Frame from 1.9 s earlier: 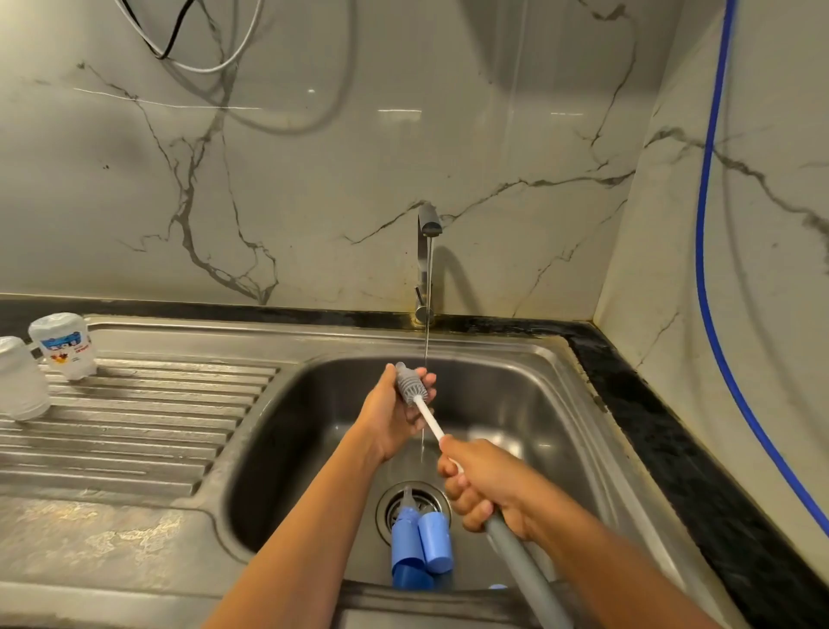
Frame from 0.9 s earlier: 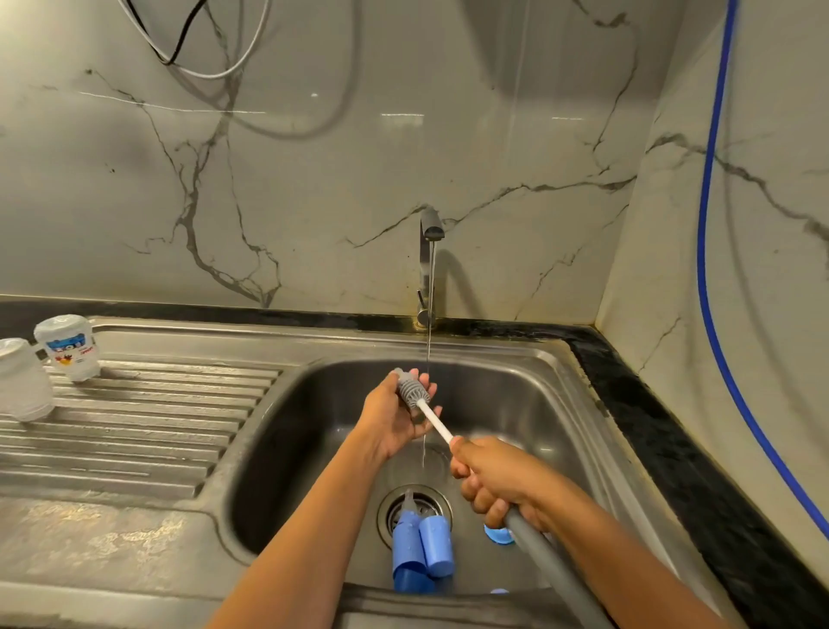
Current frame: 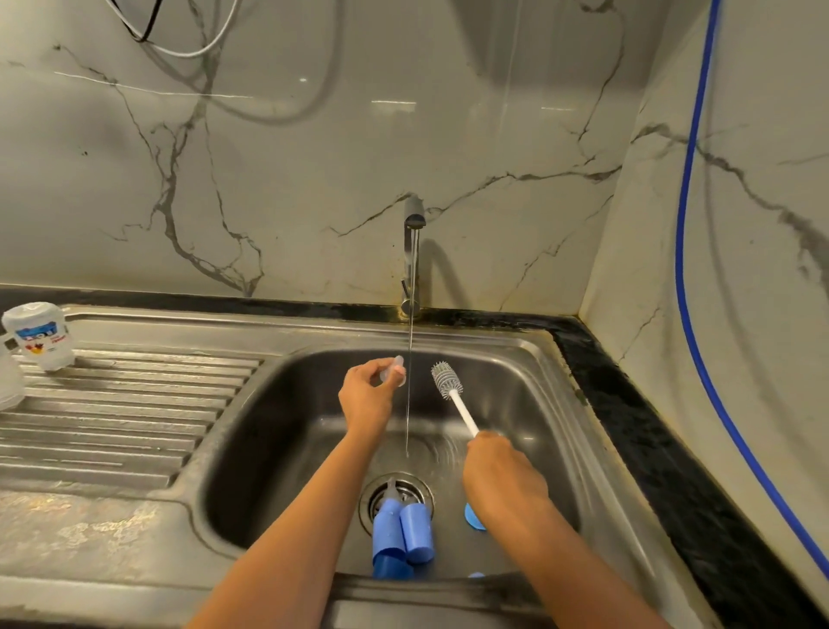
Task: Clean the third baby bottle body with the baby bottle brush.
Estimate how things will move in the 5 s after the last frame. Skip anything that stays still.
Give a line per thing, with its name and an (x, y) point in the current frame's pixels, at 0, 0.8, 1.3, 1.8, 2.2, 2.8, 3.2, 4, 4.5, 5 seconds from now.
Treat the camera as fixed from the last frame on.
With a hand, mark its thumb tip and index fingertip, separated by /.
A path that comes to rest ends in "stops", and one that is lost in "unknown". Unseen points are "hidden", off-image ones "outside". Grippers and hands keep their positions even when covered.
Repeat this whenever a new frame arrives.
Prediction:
grey and white bottle brush: (468, 419) (469, 421) (463, 427) (465, 423) (463, 427) (460, 428) (459, 427) (331, 404) (245, 387) (253, 380)
clear silicone bottle nipple: (395, 371) (405, 356) (407, 371) (412, 366) (415, 364) (407, 372) (383, 358) (252, 353) (137, 340) (123, 350)
left hand: (401, 364)/(402, 368) (398, 349)/(415, 365) (406, 375)/(425, 377) (402, 359)/(401, 355) (408, 358)/(408, 359) (408, 368)/(412, 373) (379, 354)/(372, 342) (250, 340)/(243, 341) (134, 338)/(138, 336) (123, 352)/(116, 340)
right hand: (490, 450)/(481, 447) (490, 455)/(485, 446) (483, 461)/(483, 453) (484, 456)/(482, 449) (485, 460)/(480, 452) (479, 458)/(479, 452) (480, 456)/(476, 453) (350, 428)/(349, 429) (264, 402)/(264, 402) (273, 391)/(271, 395)

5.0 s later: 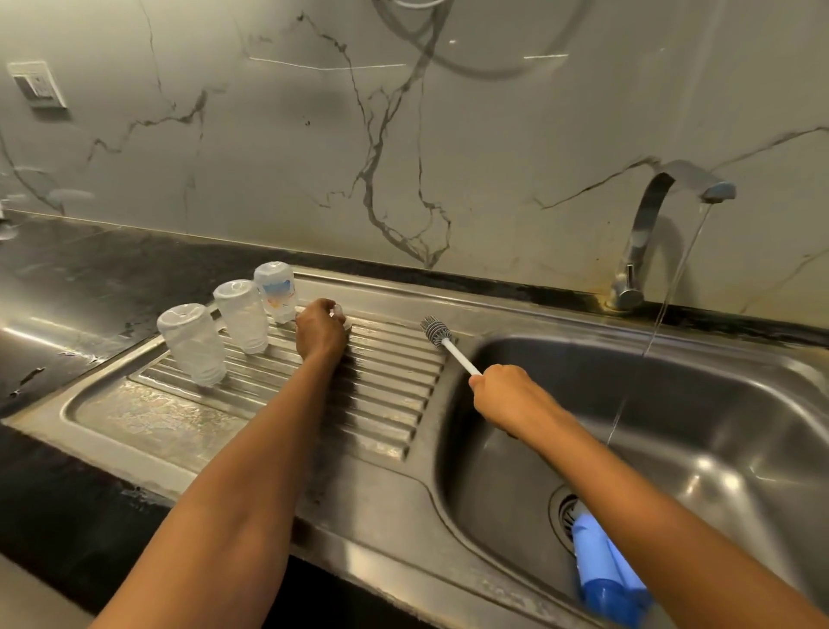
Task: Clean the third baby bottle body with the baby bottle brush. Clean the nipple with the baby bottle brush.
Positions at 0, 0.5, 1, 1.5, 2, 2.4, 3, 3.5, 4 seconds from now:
grey and white bottle brush: (465, 362) (551, 370) (684, 435) (681, 456) (699, 455) (709, 444) (716, 425) (707, 445) (712, 457)
clear silicone bottle nipple: (586, 505) (586, 505) (586, 505) (586, 505) (603, 457) (630, 385) (647, 379) (641, 398) (623, 405)
left hand: (338, 314)/(330, 302) (425, 323)/(405, 306) (562, 409)/(575, 400) (571, 481)/(601, 489) (586, 454)/(585, 446) (627, 397)/(618, 369) (637, 369)/(638, 387) (626, 396)/(631, 410) (606, 395)/(612, 405)
right hand: (489, 378)/(478, 380) (568, 389)/(571, 406) (717, 464)/(706, 473) (703, 479)/(702, 492) (719, 475)/(718, 492) (740, 482)/(721, 475) (746, 465)/(729, 461) (738, 473)/(725, 500) (745, 477)/(741, 509)

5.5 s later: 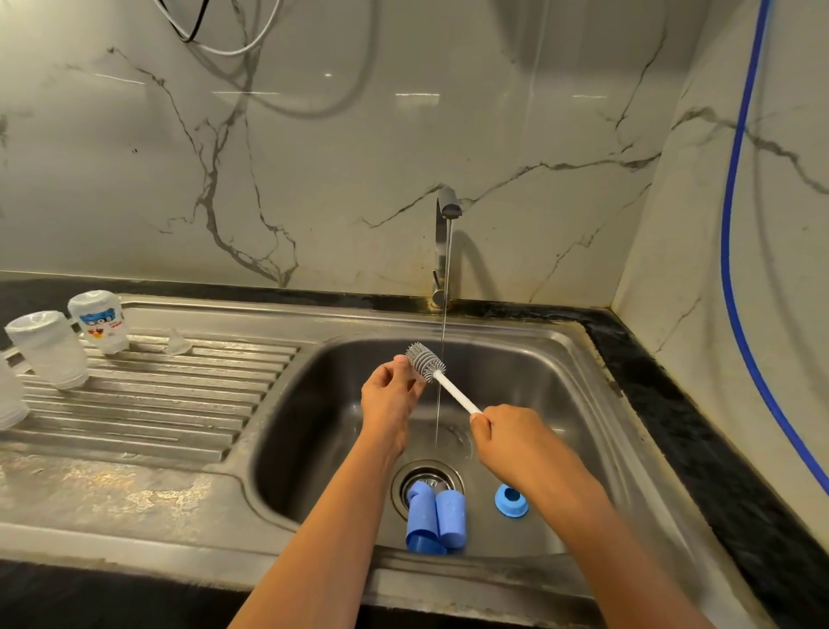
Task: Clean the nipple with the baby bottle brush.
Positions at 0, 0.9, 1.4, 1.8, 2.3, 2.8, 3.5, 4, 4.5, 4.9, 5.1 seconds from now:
grey and white bottle brush: (462, 398) (471, 402) (461, 410) (463, 408) (470, 404) (481, 401) (467, 406) (473, 400) (486, 405) (467, 391) (460, 388)
clear silicone bottle nipple: (413, 363) (422, 370) (401, 367) (413, 373) (420, 382) (433, 383) (407, 373) (415, 373) (413, 365) (413, 364) (408, 361)
left hand: (403, 358)/(415, 362) (415, 366)/(426, 375) (396, 364)/(406, 368) (403, 361)/(415, 378) (403, 375)/(420, 383) (427, 373)/(440, 385) (405, 377)/(416, 379) (407, 363)/(416, 374) (411, 362)/(415, 371) (420, 367)/(419, 368) (410, 357)/(416, 363)
right hand: (477, 408)/(484, 441) (487, 411)/(492, 440) (479, 418)/(491, 451) (479, 415)/(487, 446) (485, 411)/(490, 441) (500, 410)/(507, 439) (485, 415)/(495, 445) (491, 409)/(504, 440) (504, 414)/(499, 430) (485, 400)/(483, 424) (478, 398)/(485, 433)

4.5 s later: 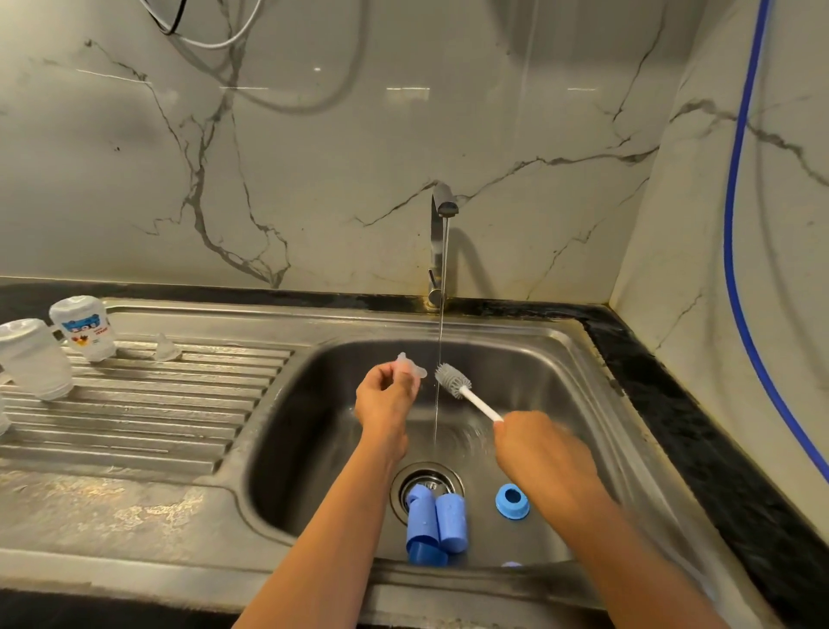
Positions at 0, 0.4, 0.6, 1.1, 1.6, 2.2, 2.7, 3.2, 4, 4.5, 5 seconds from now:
grey and white bottle brush: (486, 409) (467, 395) (460, 392) (438, 400) (460, 390) (474, 375) (505, 385) (503, 385) (489, 364) (471, 385) (449, 379)
clear silicone bottle nipple: (411, 368) (411, 368) (405, 364) (399, 378) (408, 357) (427, 345) (441, 344) (437, 340) (430, 332) (422, 340) (411, 326)
left hand: (408, 365)/(413, 374) (418, 370)/(416, 371) (407, 360)/(414, 366) (390, 375)/(394, 373) (405, 362)/(409, 359) (427, 351)/(428, 348) (449, 349)/(449, 347) (442, 345)/(439, 344) (439, 332)/(424, 325) (425, 333)/(431, 329) (413, 324)/(425, 319)
right hand: (504, 418)/(500, 434) (485, 404)/(484, 428) (478, 402)/(486, 438) (453, 407)/(460, 430) (478, 397)/(482, 411) (493, 391)/(495, 403) (524, 403)/(521, 403) (522, 404)/(519, 403) (505, 371)/(512, 388) (488, 391)/(491, 415) (450, 389)/(475, 411)

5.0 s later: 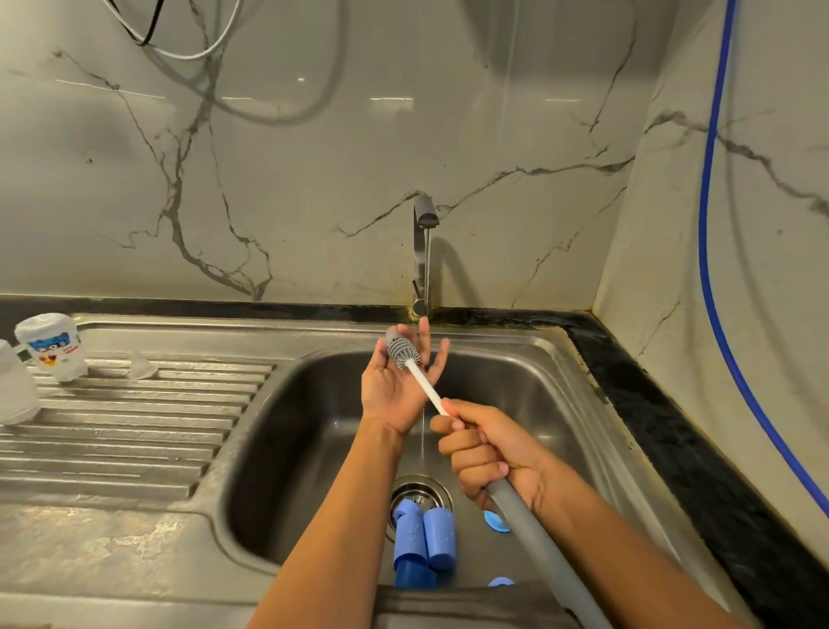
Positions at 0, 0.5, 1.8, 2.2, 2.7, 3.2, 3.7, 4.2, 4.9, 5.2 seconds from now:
grey and white bottle brush: (431, 393) (444, 436) (432, 401) (442, 440) (434, 406) (435, 395) (448, 428) (439, 395) (464, 433) (478, 424)
clear silicone bottle nipple: (394, 338) (424, 396) (389, 338) (421, 399) (402, 357) (393, 338) (424, 384) (403, 342) (394, 352) (417, 361)
left hand: (396, 336)/(408, 331) (422, 390)/(440, 390) (385, 335)/(407, 337) (418, 393)/(433, 393) (397, 347)/(415, 347) (391, 339)/(413, 330) (412, 369)/(436, 377) (395, 334)/(416, 336) (390, 358)/(404, 367) (426, 353)/(420, 350)
right hand: (434, 403)/(458, 426) (460, 449)/(457, 459) (428, 413)/(455, 438) (460, 459)/(458, 470) (440, 426)/(451, 456) (434, 403)/(461, 425) (457, 436)/(454, 460) (447, 412)/(464, 443) (484, 458)/(479, 458) (502, 451)/(497, 449)

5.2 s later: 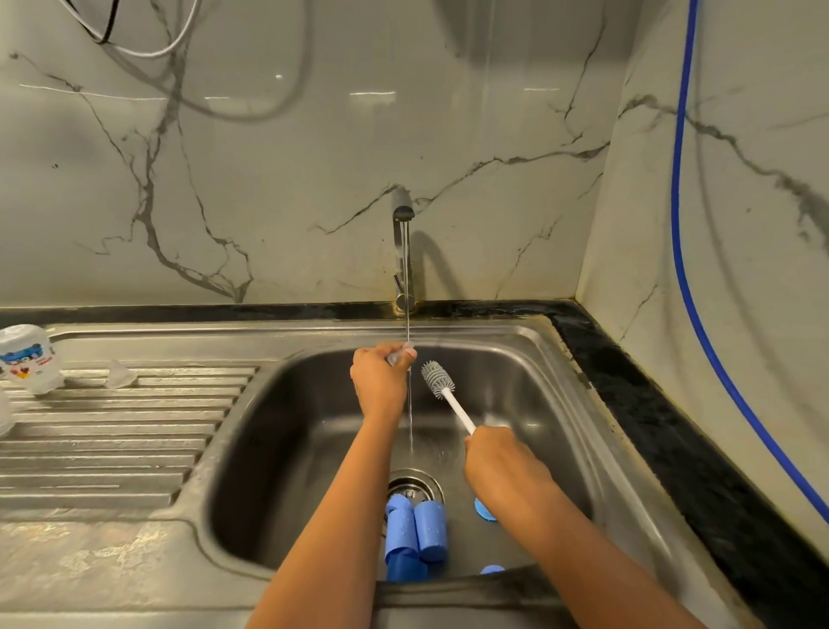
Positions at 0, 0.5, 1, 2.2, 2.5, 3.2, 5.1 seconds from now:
grey and white bottle brush: (462, 415) (467, 410) (464, 414) (477, 405) (473, 407) (454, 413) (258, 394)
clear silicone bottle nipple: (400, 355) (415, 366) (404, 356) (408, 352) (410, 350) (390, 338) hidden
left hand: (409, 347)/(403, 345) (407, 346)/(410, 361) (402, 355)/(418, 364) (404, 357)/(406, 362) (406, 355)/(420, 360) (382, 330)/(383, 327) unknown
right hand: (486, 440)/(482, 439) (490, 434)/(487, 434) (482, 436)/(481, 436) (502, 436)/(490, 426) (490, 430)/(488, 429) (469, 431)/(469, 436) (265, 403)/(283, 426)

